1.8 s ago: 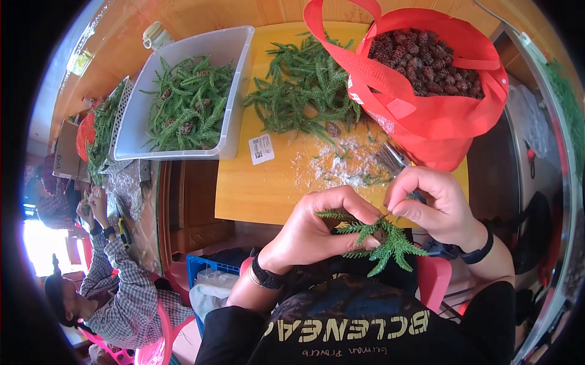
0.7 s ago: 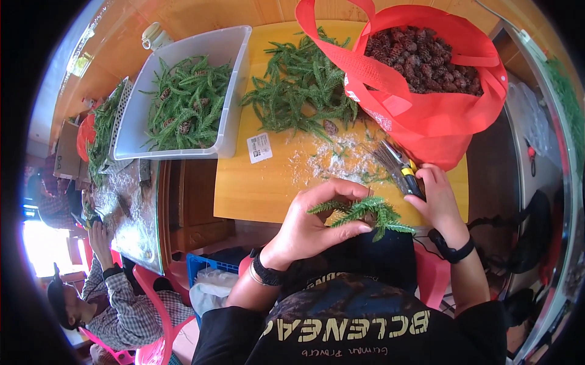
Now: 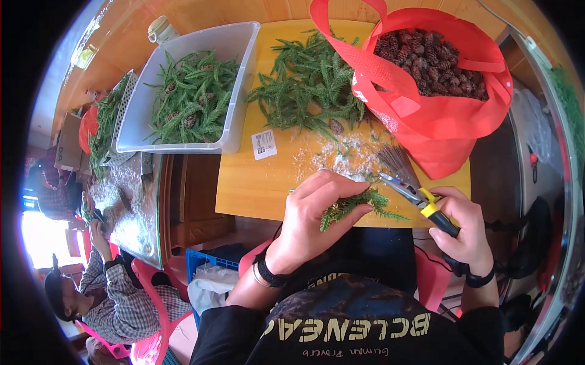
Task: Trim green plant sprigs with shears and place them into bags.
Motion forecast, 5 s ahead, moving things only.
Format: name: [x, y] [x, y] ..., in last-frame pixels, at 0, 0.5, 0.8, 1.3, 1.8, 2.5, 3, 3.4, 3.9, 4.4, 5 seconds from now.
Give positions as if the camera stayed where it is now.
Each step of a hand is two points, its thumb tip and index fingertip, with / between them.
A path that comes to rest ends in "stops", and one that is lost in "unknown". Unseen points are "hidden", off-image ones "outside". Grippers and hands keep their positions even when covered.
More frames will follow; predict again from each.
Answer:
green pine sprig with pine cone: [360, 203] [361, 205] [362, 207] [361, 218] [359, 237] [343, 160] [341, 168] [336, 167] [337, 172] [353, 196] [337, 189]
yellow and black pliers: [421, 201] [418, 208] [418, 209] [419, 222] [423, 240] [397, 156] [395, 163] [389, 162] [394, 184] [410, 206] [403, 181]
left hand: [362, 210]/[359, 190] [361, 212]/[360, 193] [364, 215]/[363, 198] [363, 224]/[361, 207] [370, 241]/[359, 225] [335, 160]/[326, 144] [337, 170]/[326, 159] [333, 169]/[322, 158] [335, 180]/[323, 176] [346, 209]/[335, 203] [329, 195]/[311, 187]
right hand: [432, 228]/[442, 223] [430, 229]/[437, 222] [432, 226]/[443, 226] [430, 236]/[440, 236] [430, 253]/[437, 249] [412, 182]/[420, 178] [415, 187]/[420, 184] [410, 186]/[423, 185] [422, 210]/[427, 204] [441, 206]/[432, 225] [421, 223]/[422, 214]

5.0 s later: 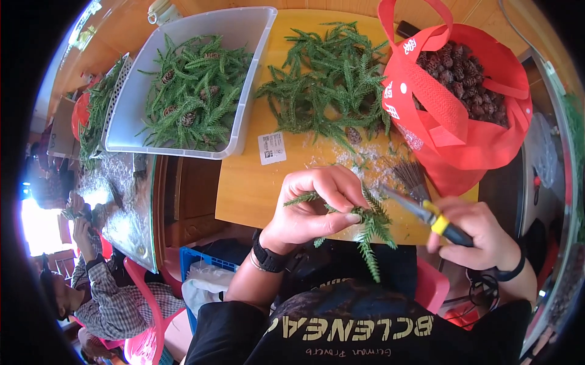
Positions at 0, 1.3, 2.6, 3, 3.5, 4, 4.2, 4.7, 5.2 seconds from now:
green pine sprig with pine cone: [366, 222] [367, 213] [367, 208] [369, 203] [368, 198] [376, 221] [376, 232] [375, 251] [375, 244]
yellow and black pliers: [432, 217] [415, 209] [413, 206] [417, 204] [428, 201] [431, 211] [430, 216] [427, 222] [429, 221]
left hand: [355, 227]/[337, 217] [361, 206]/[350, 202] [361, 202]/[350, 198] [365, 204]/[355, 194] [372, 215]/[358, 201] [371, 233]/[360, 215] [369, 242]/[358, 223] [364, 251]/[357, 232] [368, 243]/[355, 222]
right hand: [439, 255]/[440, 244] [428, 233]/[440, 224] [422, 231]/[428, 216] [419, 231]/[432, 219] [431, 230]/[444, 215] [440, 231]/[456, 213] [441, 233]/[459, 216] [436, 241]/[455, 220] [437, 238]/[457, 222]

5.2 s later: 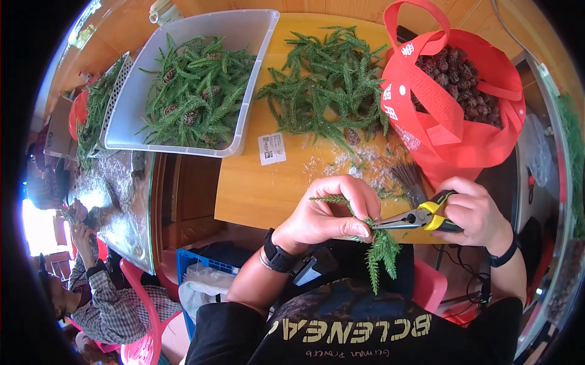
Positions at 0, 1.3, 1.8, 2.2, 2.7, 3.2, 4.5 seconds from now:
green pine sprig with pine cone: [376, 237] [375, 208] [375, 206] [378, 206] [381, 201] [377, 191] hidden
yellow and black pliers: [425, 217] [425, 206] [426, 206] [427, 205] [445, 199] [447, 202] [442, 206]
left hand: [370, 236]/[356, 217] [372, 212]/[357, 199] [371, 212]/[359, 194] [373, 221]/[375, 188] [380, 219]/[375, 189] [368, 199]/[362, 172] [125, 66]/[133, 58]
right hand: [433, 234]/[453, 218] [430, 232]/[444, 215] [433, 231]/[451, 221] [433, 230]/[449, 222] [445, 236]/[444, 217] [452, 223]/[459, 220] [473, 223]/[475, 220]

